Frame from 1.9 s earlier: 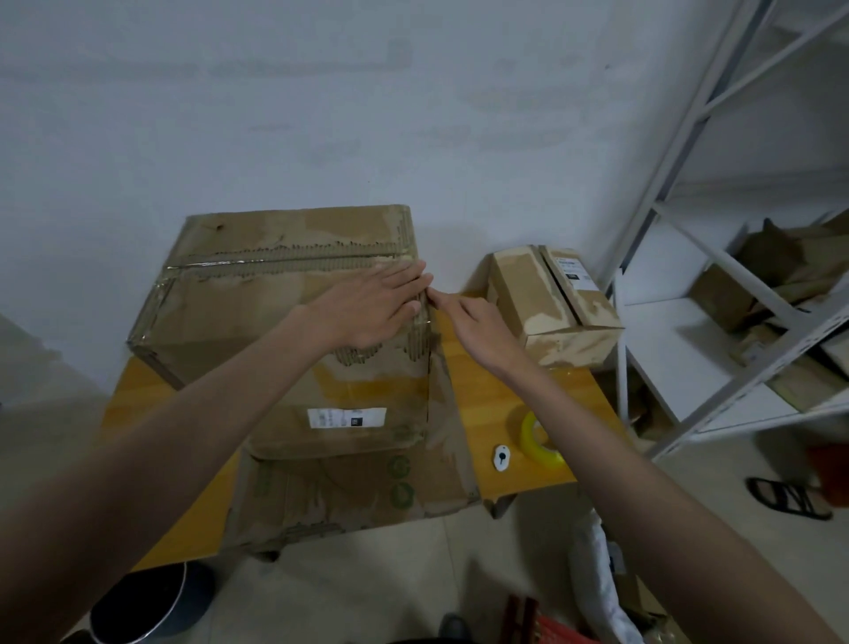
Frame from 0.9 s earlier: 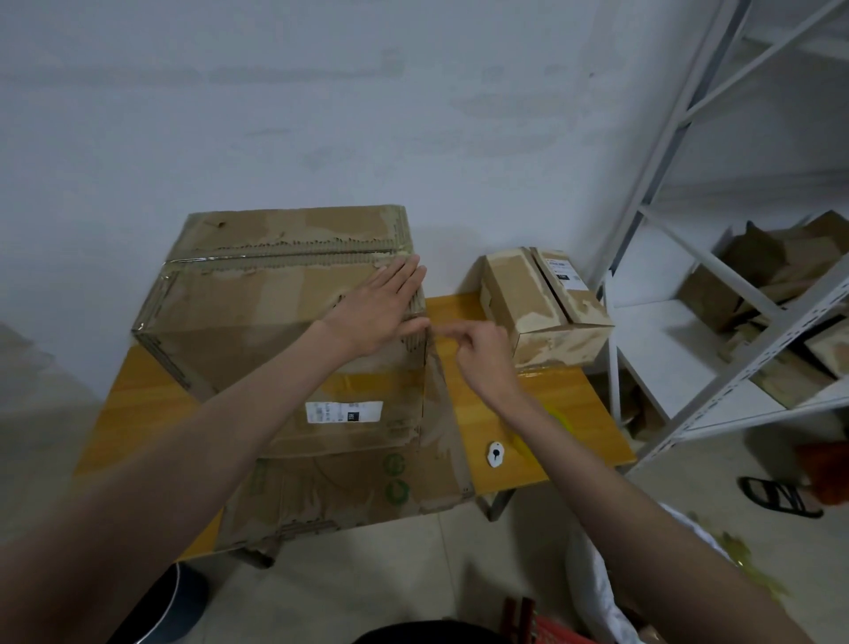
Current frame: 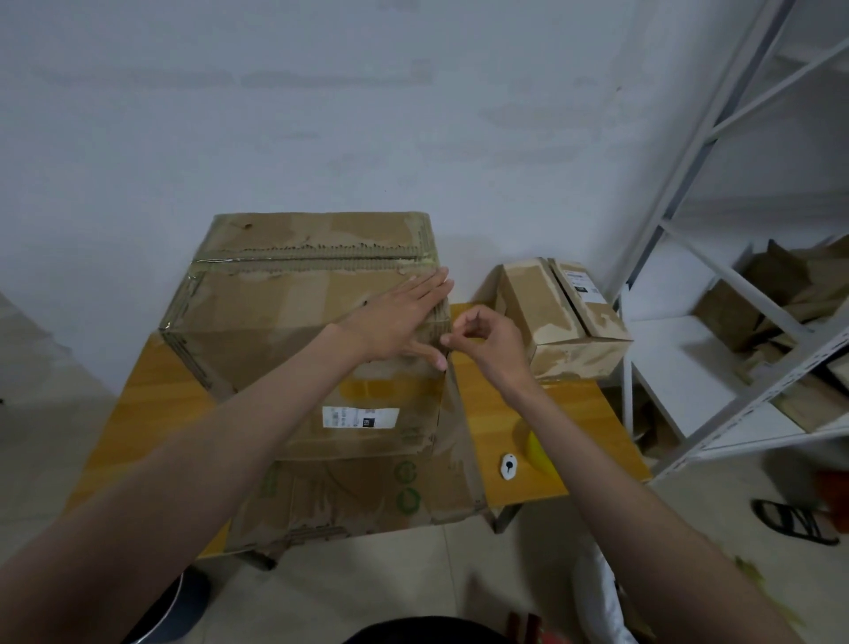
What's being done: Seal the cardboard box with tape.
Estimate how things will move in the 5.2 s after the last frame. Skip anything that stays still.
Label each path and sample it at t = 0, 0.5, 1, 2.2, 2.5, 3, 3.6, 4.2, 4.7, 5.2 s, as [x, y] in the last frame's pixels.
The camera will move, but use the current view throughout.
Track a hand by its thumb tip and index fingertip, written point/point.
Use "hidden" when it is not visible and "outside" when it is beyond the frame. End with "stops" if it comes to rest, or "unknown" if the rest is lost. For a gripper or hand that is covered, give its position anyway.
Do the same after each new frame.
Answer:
large cardboard box with white labels: [316, 321] [316, 321] [316, 321] [316, 321] [316, 321] [315, 317] [322, 319] [305, 285] [339, 386] [347, 376]
left hand: [451, 362]/[450, 274] [457, 323]/[449, 278] [461, 311]/[458, 274] [323, 281]/[324, 249] [239, 262]/[230, 242] [250, 240]/[225, 219] [253, 209]/[230, 221] [195, 155]/[174, 176] [258, 416]/[228, 390] [282, 393]/[240, 373]
right hand: [442, 335]/[455, 335] [455, 325]/[455, 331] [477, 298]/[466, 292] [341, 271]/[344, 247] [394, 260]/[409, 239] [396, 240]/[415, 225] [400, 207]/[422, 219] [422, 161]/[449, 176] [434, 408]/[452, 385] [422, 380]/[453, 364]

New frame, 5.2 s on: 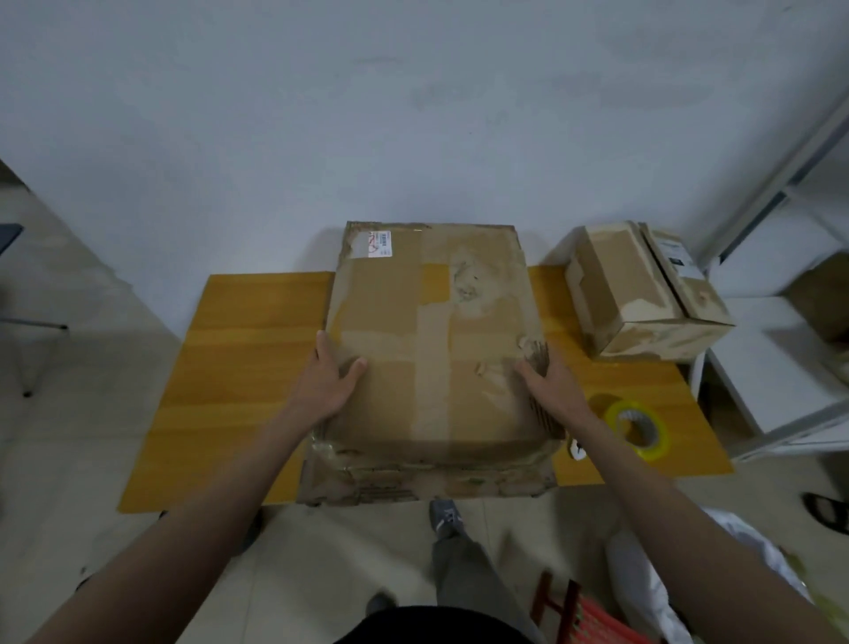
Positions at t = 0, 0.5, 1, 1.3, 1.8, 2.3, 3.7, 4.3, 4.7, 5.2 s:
large cardboard box with white labels: [432, 345] [434, 355] [439, 357] [446, 295] [439, 293] [442, 304] [435, 311] [317, 298] [217, 340] [204, 320]
left hand: [364, 359]/[318, 332] [372, 291]/[336, 266] [378, 272]/[339, 244] [381, 234]/[327, 185] [354, 343]/[313, 301] [349, 313]/[331, 283] [400, 282]/[379, 248] [249, 281]/[208, 259] [148, 342]/[89, 336] [209, 353]/[115, 312]
right hand: [516, 357]/[545, 340] [499, 287]/[526, 266] [504, 265]/[526, 256] [536, 232]/[579, 210] [522, 339]/[548, 310] [548, 324]/[557, 301] [541, 299]/[553, 285] [373, 246]/[396, 222] [250, 254]/[268, 230] [228, 255]/[249, 222]

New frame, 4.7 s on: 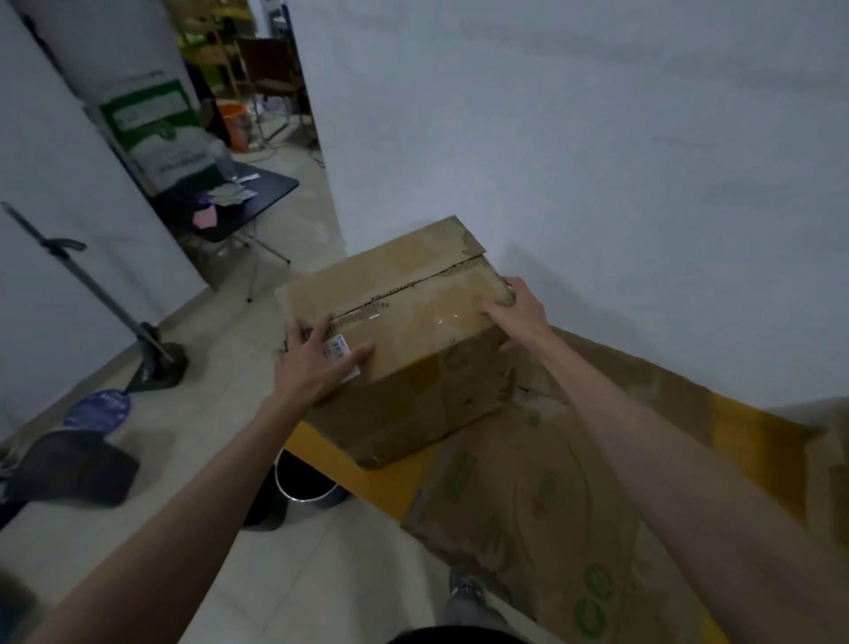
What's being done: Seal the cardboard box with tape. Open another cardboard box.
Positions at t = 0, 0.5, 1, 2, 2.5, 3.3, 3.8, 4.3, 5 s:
large cardboard box with white labels: [401, 343] [393, 322] [411, 291] [395, 273] stops
cardboard box with green print: [564, 491] [564, 491] [564, 491] [564, 491] [564, 491] [564, 491] [559, 465] [585, 467] [723, 447]
left hand: [369, 343]/[329, 313] [405, 371]/[352, 301] [442, 323]/[385, 271] [608, 480]/[613, 439] [637, 554]/[633, 513] [680, 543]/[651, 508] [655, 526]/[642, 498] [664, 492]/[655, 479] [702, 292]/[690, 290]
right hand: [476, 298]/[498, 278] [451, 284]/[478, 259] [482, 267]/[495, 252] [744, 551]/[766, 525] [701, 588]/[712, 562] [704, 543]/[696, 532] [690, 531]/[690, 538] [723, 500]/[719, 494] outside

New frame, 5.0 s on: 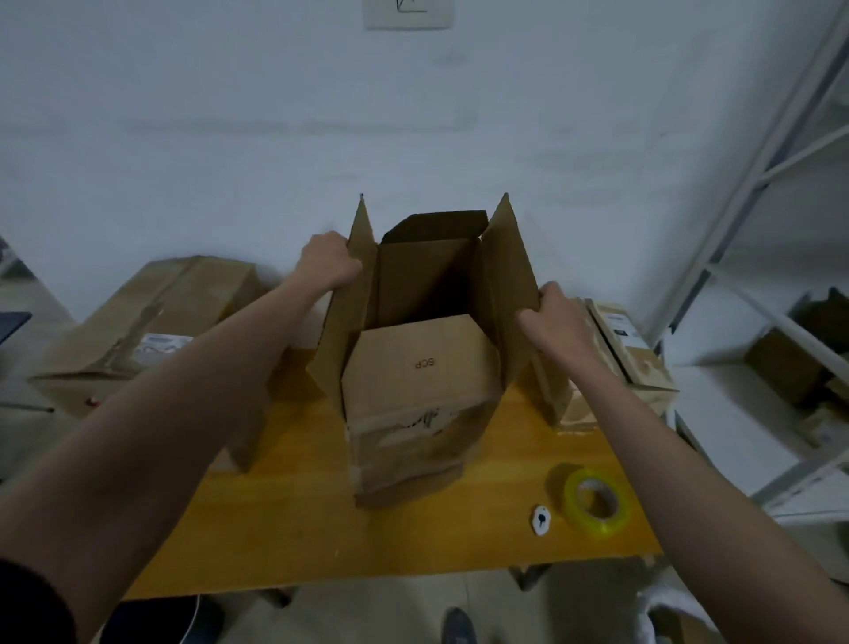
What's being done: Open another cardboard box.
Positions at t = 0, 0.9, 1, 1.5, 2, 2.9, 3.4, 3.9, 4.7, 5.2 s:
cardboard box with green print: [424, 359] [425, 370] [425, 370] [425, 374] [423, 383] [420, 394] [427, 387] [432, 386] [429, 359] [428, 361]
left hand: [349, 263]/[347, 265] [337, 282]/[328, 241] [341, 286]/[341, 246] [403, 357]/[389, 273] [422, 335]/[392, 261] [416, 358]/[399, 292] [396, 263]/[381, 227] [414, 338]/[385, 311] [412, 304]/[389, 286] [411, 297]/[402, 276]
right hand: [523, 316]/[533, 303] [508, 294]/[516, 250] [508, 298]/[513, 262] [508, 297]/[515, 275] [519, 303]/[521, 275] [456, 313]/[461, 272] [439, 342]/[455, 313] [455, 341]/[470, 313] [462, 320]/[468, 299] [455, 306]/[463, 286]

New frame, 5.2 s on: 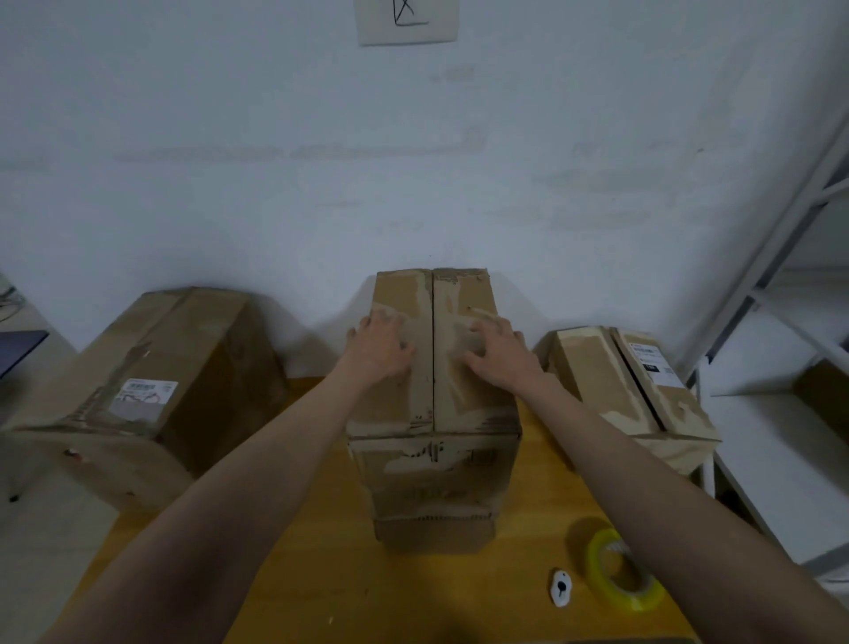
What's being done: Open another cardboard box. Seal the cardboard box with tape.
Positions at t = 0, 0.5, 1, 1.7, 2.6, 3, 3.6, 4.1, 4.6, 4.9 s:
cardboard box with green print: [432, 405] [435, 409] [431, 380] stops
yellow tape roll: [624, 570] [624, 570] [624, 570] [625, 562] [632, 522] [623, 507] [636, 404] [493, 316] [438, 278] [429, 274]
left hand: [412, 342]/[402, 315] [479, 369]/[479, 329] [604, 528]/[603, 486] [560, 545]/[552, 532] [620, 504]/[626, 484] [614, 477]/[614, 479] [594, 314]/[587, 320] [464, 242]/[466, 246] [427, 236]/[430, 237] [423, 253]/[428, 254]
right hand: [461, 352]/[470, 326] [550, 388]/[541, 344] [665, 569]/[670, 521] [629, 595]/[608, 568] [631, 561]/[635, 530] [624, 542]/[623, 512] [622, 387]/[629, 389] [474, 312]/[493, 309] [420, 249]/[436, 269] [413, 259]/[424, 269]

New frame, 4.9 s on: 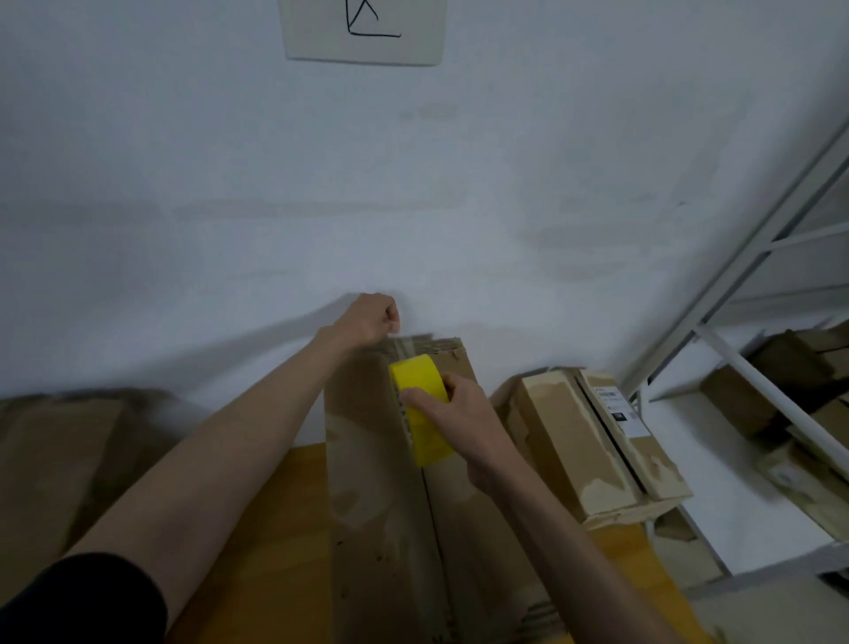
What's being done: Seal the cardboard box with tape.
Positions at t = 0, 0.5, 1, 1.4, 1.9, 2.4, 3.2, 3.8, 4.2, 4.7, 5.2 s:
cardboard box with green print: [424, 498] [424, 498] [424, 498] [414, 500] [390, 545] [393, 556] [393, 562] [385, 561] [373, 555] [379, 548] [385, 555]
yellow tape roll: [422, 409] [416, 396] [418, 397] [413, 398] [357, 450] [399, 509] [398, 515] [391, 518] [358, 489] [399, 532] [426, 589]
left hand: [382, 327]/[389, 327] [383, 332]/[390, 336] [390, 333]/[386, 342] [374, 351]/[370, 351] [310, 382]/[313, 388] [320, 385]/[319, 389] [319, 437]/[329, 391] [322, 430]/[333, 387] [317, 438]/[326, 396] [326, 440]/[336, 399] [333, 459]/[343, 412]
right hand: [399, 390]/[411, 395] [395, 373]/[404, 379] [392, 386]/[410, 380] [398, 399]/[414, 374] [339, 436]/[363, 416] [359, 479]/[397, 431] [390, 525]/[414, 471] [373, 497]/[408, 447] [344, 479]/[382, 434] [381, 510]/[409, 466] [405, 570]/[428, 520]

